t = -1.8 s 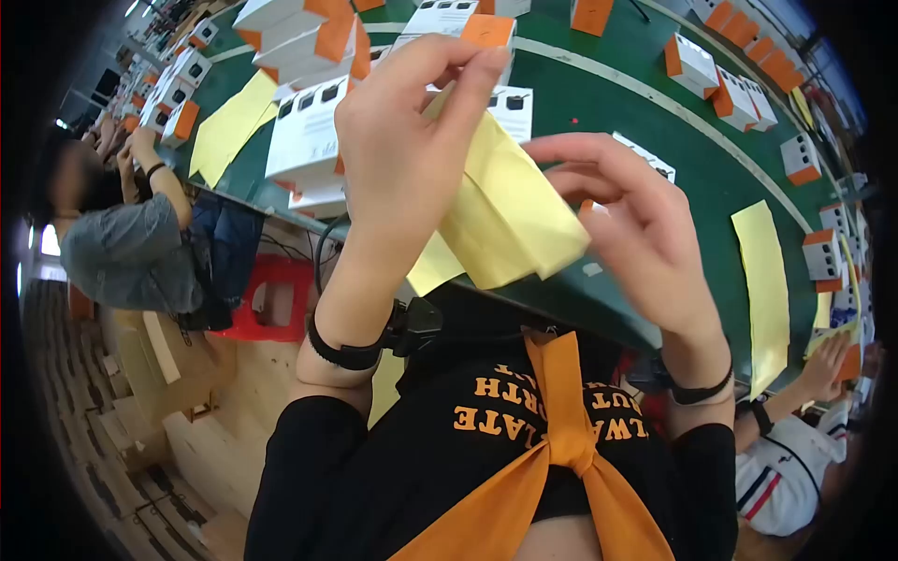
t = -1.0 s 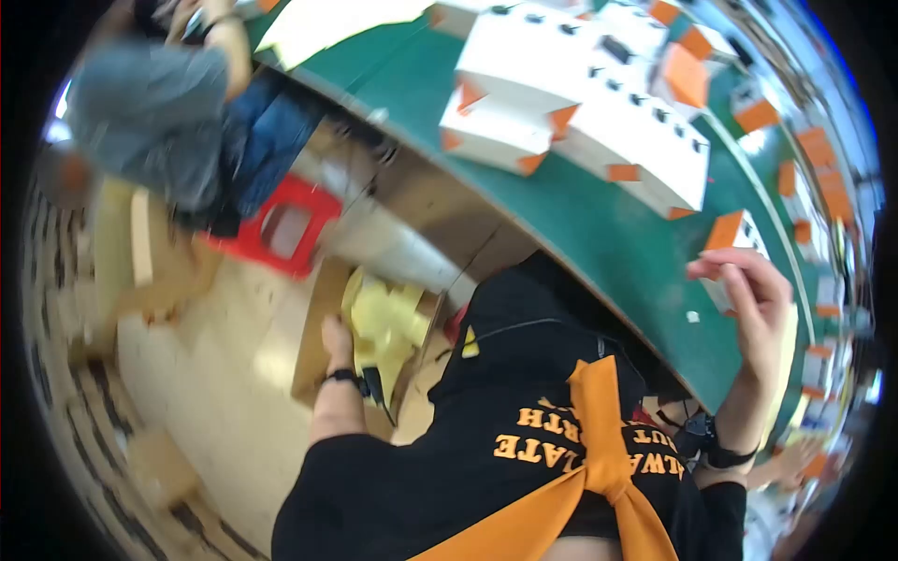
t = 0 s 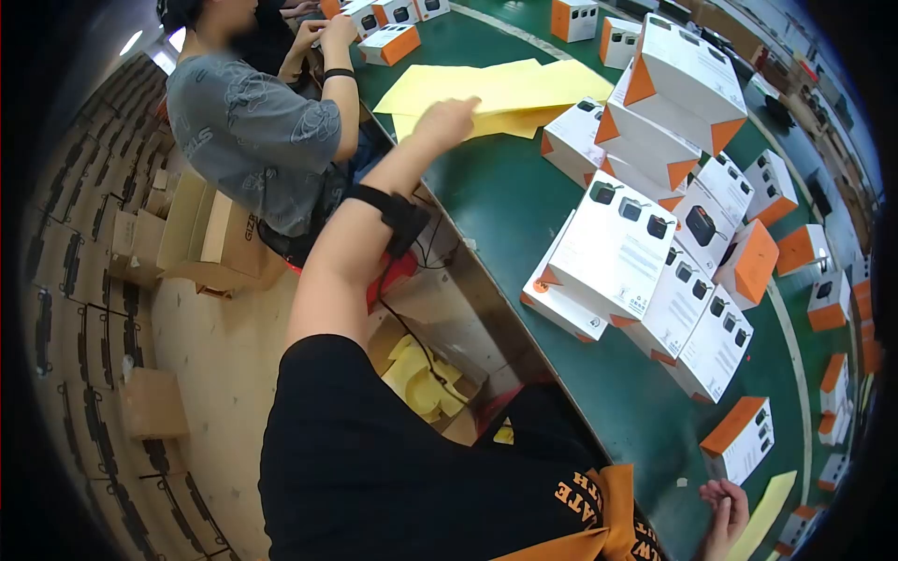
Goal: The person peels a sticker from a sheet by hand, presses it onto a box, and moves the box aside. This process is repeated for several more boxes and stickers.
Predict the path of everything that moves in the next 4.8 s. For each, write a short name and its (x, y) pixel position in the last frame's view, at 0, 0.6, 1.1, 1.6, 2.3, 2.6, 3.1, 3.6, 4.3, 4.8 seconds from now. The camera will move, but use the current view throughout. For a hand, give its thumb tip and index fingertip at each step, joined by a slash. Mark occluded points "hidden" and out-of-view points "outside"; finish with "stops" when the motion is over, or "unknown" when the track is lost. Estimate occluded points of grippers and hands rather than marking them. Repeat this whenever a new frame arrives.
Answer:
glossy yellow sticker sheet: (494, 88) (498, 100) (497, 104) outside (768, 515) (744, 540) (729, 542) (736, 541) (743, 529) (744, 527)
left hand: (468, 121)/(473, 102) (439, 146)/(422, 115) (409, 127)/(415, 123) unknown
right hand: (724, 499)/(724, 480) (722, 498)/(720, 481) (719, 503)/(719, 484) (702, 512)/(702, 492) outside/(727, 543) unknown

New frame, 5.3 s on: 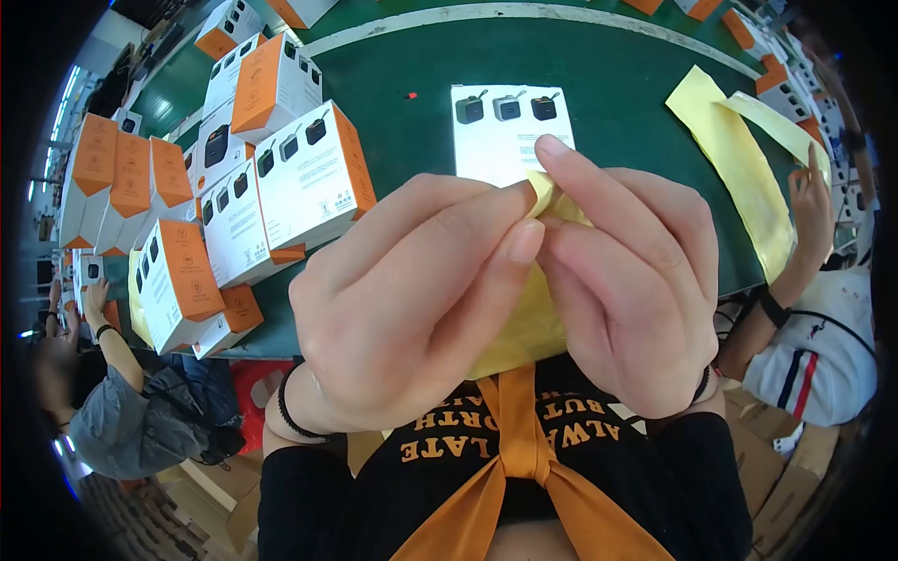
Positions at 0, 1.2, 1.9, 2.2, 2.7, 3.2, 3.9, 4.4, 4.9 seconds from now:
glossy yellow sticker sheet: (530, 309) (539, 295) (480, 280) (470, 245) (508, 195) (511, 174) (502, 197) (522, 160) (524, 175)
white and orange speaker box: (511, 140) (511, 140) (511, 140) (519, 146) (513, 113) stops
clear round sticker: hidden hidden hidden (601, 77) (545, 94) (519, 65) (532, 83) (535, 79) (538, 76)
left hand: (504, 229)/(500, 206) (518, 229)/(501, 209) (493, 157)/(483, 166) (484, 131)/(469, 83) (493, 117)/(500, 104) (469, 84)/(475, 92) (495, 122)/(497, 93) (503, 96)/(494, 83) (501, 103)/(483, 105)
right hand: (552, 236)/(547, 212) (555, 227)/(569, 154) (683, 185)/(687, 166) (632, 74)/(621, 61) (581, 70)/(561, 62) (576, 48)/(542, 57) (565, 87)/(564, 62) (586, 79)/(583, 52) (575, 64)/(570, 50)

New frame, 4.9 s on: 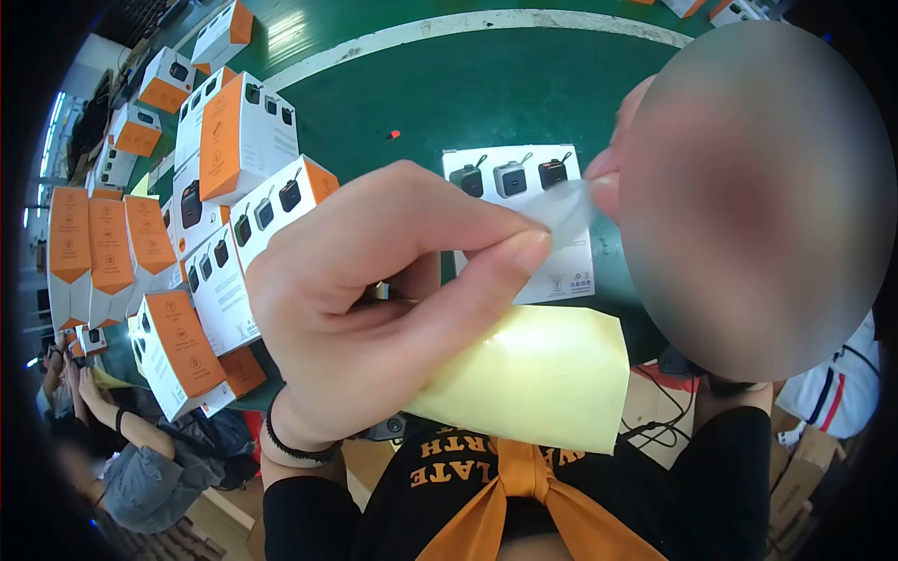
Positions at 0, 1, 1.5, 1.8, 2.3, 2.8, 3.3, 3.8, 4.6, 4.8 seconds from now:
glossy yellow sticker sheet: (526, 376) (471, 304) (467, 305) (466, 306) (463, 317) (468, 316) (466, 317) (462, 328) (285, 371) (285, 367)
white and orange speaker box: (518, 224) (516, 228) (518, 231) (517, 233) (523, 251) (525, 251) (524, 253) (526, 256) outside outside
clear round sticker: (564, 210) (531, 136) (507, 157) (504, 155) (524, 118) (520, 169) hidden hidden hidden hidden
left hand: (505, 251)/(479, 248) (474, 198)/(467, 161) (477, 204)/(470, 168) (476, 206)/(469, 170) (486, 216)/(483, 188) (487, 217)/(482, 186) (482, 220)/(499, 188) (490, 223)/(470, 188) (195, 230)/(194, 203) (203, 230)/(211, 214)
right hand: (623, 199)/(618, 161) (529, 121)/(534, 130) (502, 143)/(513, 153) (510, 149)/(523, 149) (524, 98)/(539, 104) (514, 162)/(535, 163) (523, 169)/(530, 171) (526, 190)/(532, 182) outside outside

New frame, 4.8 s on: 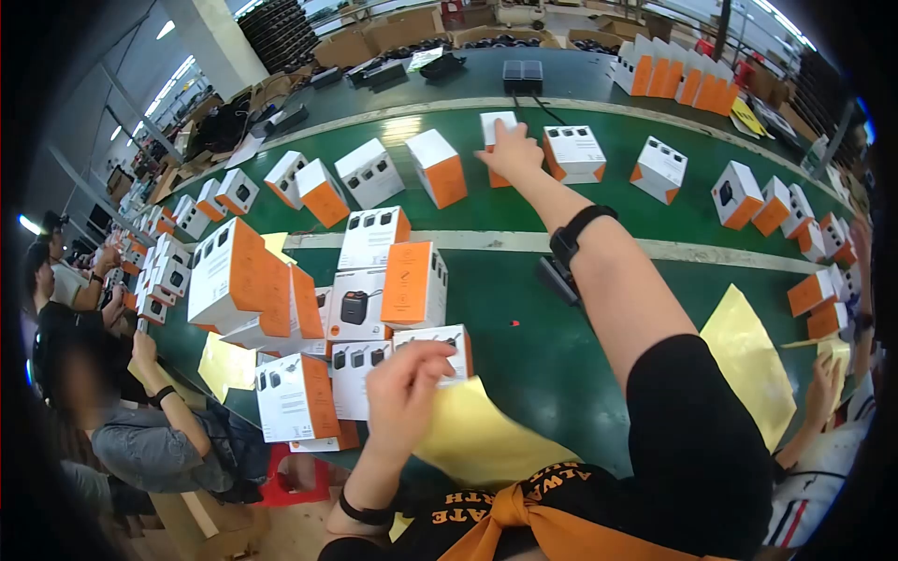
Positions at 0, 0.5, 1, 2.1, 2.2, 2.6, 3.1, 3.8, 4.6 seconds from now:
glossy yellow sticker sheet: (477, 438) (497, 438) (555, 488) (596, 446) (594, 442) (575, 444) (573, 439) (537, 425) (533, 419)
white and orange speaker box: (501, 147) (584, 356) hidden (593, 387) (593, 387) hidden hidden (577, 386) (575, 375)
clear round sticker: hidden hidden hidden hidden hidden hidden hidden (602, 350) (578, 347)
left hand: (450, 362)/(446, 351) (462, 364)/(441, 380) (565, 439)/(558, 398) (578, 422)/(586, 405) (582, 419)/(585, 402) (583, 399)/(578, 393) (583, 393)/(582, 386) (557, 368)/(560, 336) (553, 366)/(556, 349)
right hand: (482, 154)/(500, 134) (604, 322)/(594, 313) (601, 464)/(621, 405) (607, 415)/(621, 396) (605, 406)/(614, 393) (593, 404)/(607, 402) (587, 409)/(604, 391) (611, 338)/(612, 334) (580, 344)/(581, 342)

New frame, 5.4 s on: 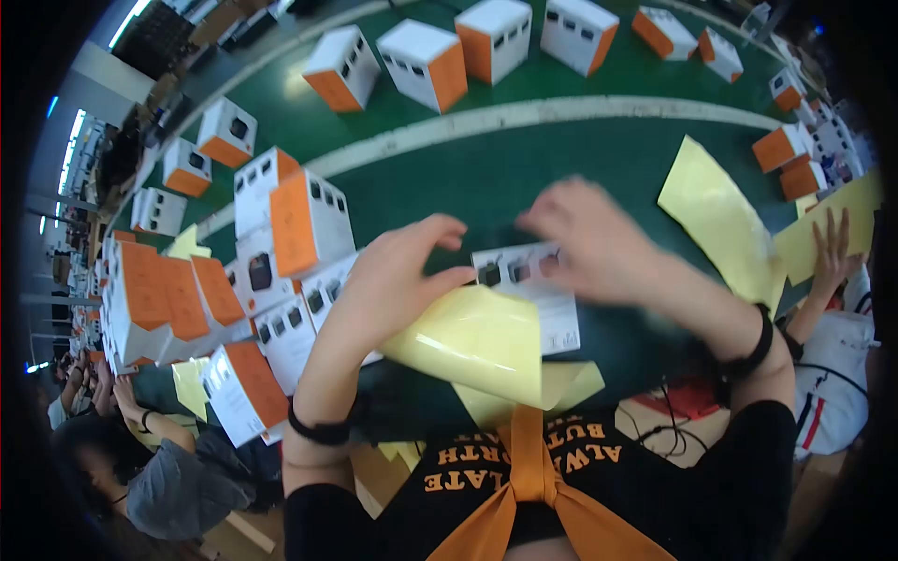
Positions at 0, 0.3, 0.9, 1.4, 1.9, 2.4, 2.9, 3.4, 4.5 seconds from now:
glossy yellow sticker sheet: (474, 344) (437, 425) (424, 398) (483, 387) (467, 362) (478, 368) (495, 453) (523, 491) (530, 440)
white and orange speaker box: (528, 297) (545, 182) (614, 38) stops
white and orange speaker box: (421, 65) (421, 65) (434, 42) (427, 308) (393, 305) (388, 321) hidden hidden hidden
white and orange speaker box: (341, 67) (341, 67) (341, 67) (341, 67) (375, 60) (550, 303) (545, 342) (527, 435) (527, 435)
left hand: (458, 273)/(455, 227) (392, 323)/(394, 284) (393, 322)/(391, 277) (494, 345)/(486, 250) (468, 344)/(478, 300) (465, 344)/(477, 301) (472, 348)/(462, 314) (516, 472)/(525, 442) (502, 428)/(518, 360)
right hand: (537, 280)/(535, 222) (569, 237)/(530, 144) (457, 77)/(450, 32) (632, 77)/(622, 43) (460, 33)/(409, 10) (581, 222)/(560, 206) (574, 411)/(571, 285) (558, 439)/(568, 463) (561, 364)/(558, 390)

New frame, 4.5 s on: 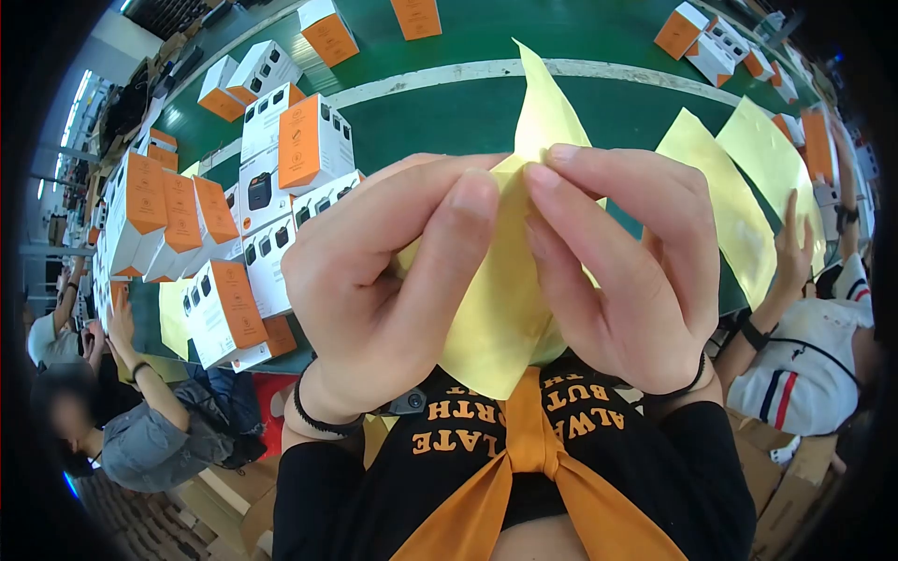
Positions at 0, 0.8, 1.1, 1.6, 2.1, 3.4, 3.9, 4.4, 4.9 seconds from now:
glossy yellow sticker sheet: (508, 266) (496, 267) (502, 261) (501, 255) (501, 261) (394, 229) (405, 235) (415, 249) (423, 234)
white and orange speaker box: (504, 231) (504, 231) (528, 142) (525, 142) (541, 176) (645, 7) stops
white and orange speaker box: (415, 15) hidden hidden hidden hidden outside (431, 142) stops
clear round sticker: hidden (552, 145) (541, 154) (532, 155) hidden hidden hidden hidden hidden
left hand: (477, 188)/(497, 174) (513, 218)/(519, 174) (506, 219)/(518, 174) (505, 217)/(515, 173) (512, 218)/(518, 173) (364, 218)/(353, 200) (401, 167)/(392, 185) (406, 278)/(398, 213) (402, 235)/(405, 210)
right hand: (541, 217)/(535, 181) (554, 131)/(555, 129) (545, 144)/(543, 142) (539, 151)/(540, 150) (545, 162)/(547, 157) outside (553, 90)/(510, 50) (515, 212)/(510, 155) (451, 210)/(432, 179)

